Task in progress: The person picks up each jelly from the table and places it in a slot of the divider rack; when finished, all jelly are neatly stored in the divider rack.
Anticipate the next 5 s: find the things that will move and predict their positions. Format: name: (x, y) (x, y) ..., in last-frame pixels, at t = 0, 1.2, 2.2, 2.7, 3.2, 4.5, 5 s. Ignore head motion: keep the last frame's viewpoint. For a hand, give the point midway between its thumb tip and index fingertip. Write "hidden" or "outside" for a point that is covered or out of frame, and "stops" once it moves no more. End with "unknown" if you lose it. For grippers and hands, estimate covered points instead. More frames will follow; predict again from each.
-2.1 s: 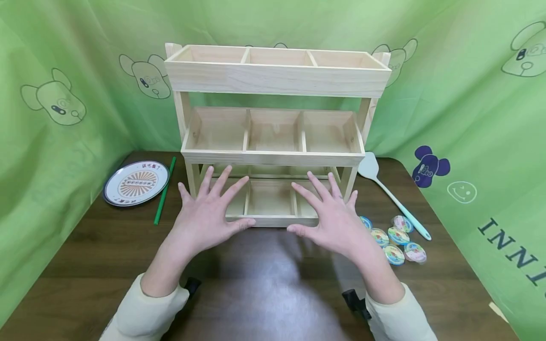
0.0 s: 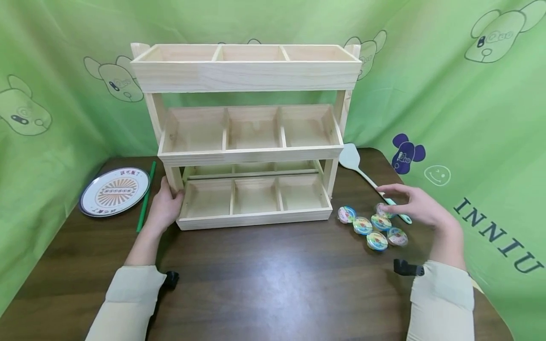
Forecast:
pink-lidded jelly cup: (384, 210) (386, 211) (392, 208) (389, 204) (369, 196) (327, 197) (311, 196)
left hand: (176, 182) (177, 183) (179, 185) (183, 191) stops
right hand: (386, 200) (392, 212) (395, 210) (392, 206) (372, 199) (330, 201) (314, 199)

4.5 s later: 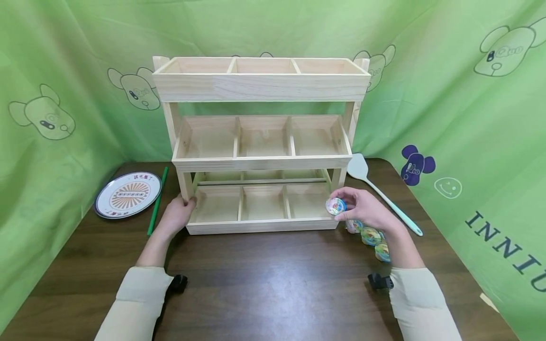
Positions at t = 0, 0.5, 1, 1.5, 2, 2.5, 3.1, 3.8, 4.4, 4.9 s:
pink-lidded jelly cup: (335, 206) (320, 204) (304, 202) (291, 201) (279, 198) (262, 196) (241, 190) (224, 191) (213, 192) (209, 196)
right hand: (338, 210) (322, 207) (305, 207) (291, 205) (279, 202) (261, 200) (240, 193) (223, 194) (211, 196) (208, 201)

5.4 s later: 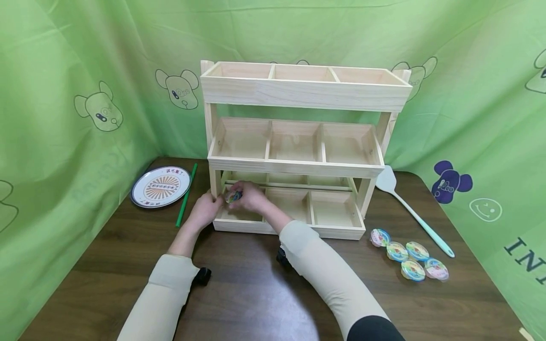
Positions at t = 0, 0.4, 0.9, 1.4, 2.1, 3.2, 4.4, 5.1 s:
right hand: (232, 199) (231, 200) (231, 202) (241, 193) (264, 195) (318, 206) (373, 221) (386, 230)

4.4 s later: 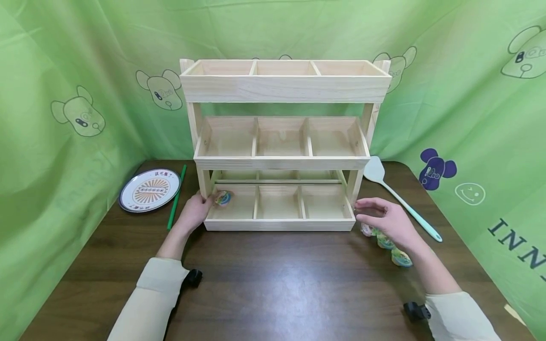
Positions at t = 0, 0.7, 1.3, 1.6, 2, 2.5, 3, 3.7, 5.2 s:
pink-lidded jelly cup: (369, 228) (369, 228) (369, 227) (368, 227) (369, 223) (368, 219) (351, 217) (318, 217) (271, 205)
right hand: (362, 211) (375, 220) (372, 229) (371, 230) (371, 224) (369, 219) (353, 220) (320, 220) (271, 207)

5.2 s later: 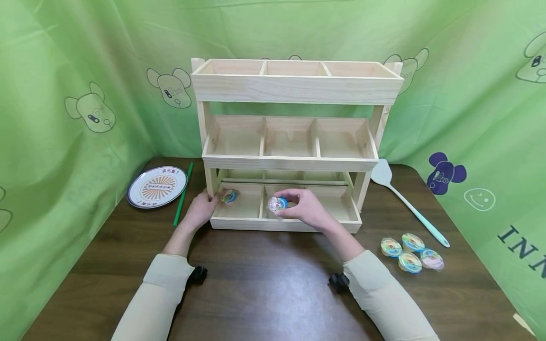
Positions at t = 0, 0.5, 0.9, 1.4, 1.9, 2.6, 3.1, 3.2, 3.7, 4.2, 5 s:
pink-lidded jelly cup: (277, 205) (267, 202) (258, 200) (251, 202) (246, 202) (241, 207) stops
right hand: (278, 207) (266, 204) (257, 203) (249, 204) (245, 206) (241, 212) (241, 212) (243, 210) (261, 202) (293, 203) (340, 208)

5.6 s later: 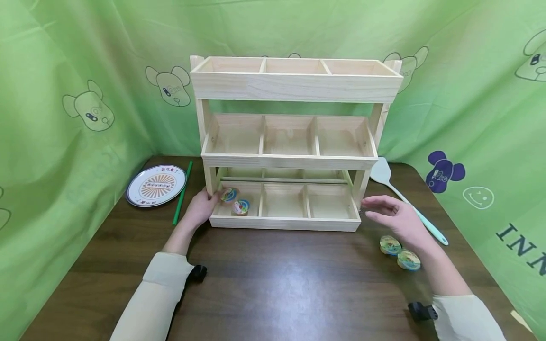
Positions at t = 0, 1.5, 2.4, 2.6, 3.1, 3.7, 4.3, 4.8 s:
yellow-green-lidded jelly cup: (412, 240) (412, 240) (410, 236) (410, 235) (414, 231) (411, 225) (395, 220) (383, 220)
right hand: (371, 209) (417, 236) (414, 237) (413, 237) (418, 232) (416, 226) (399, 221) (387, 220)

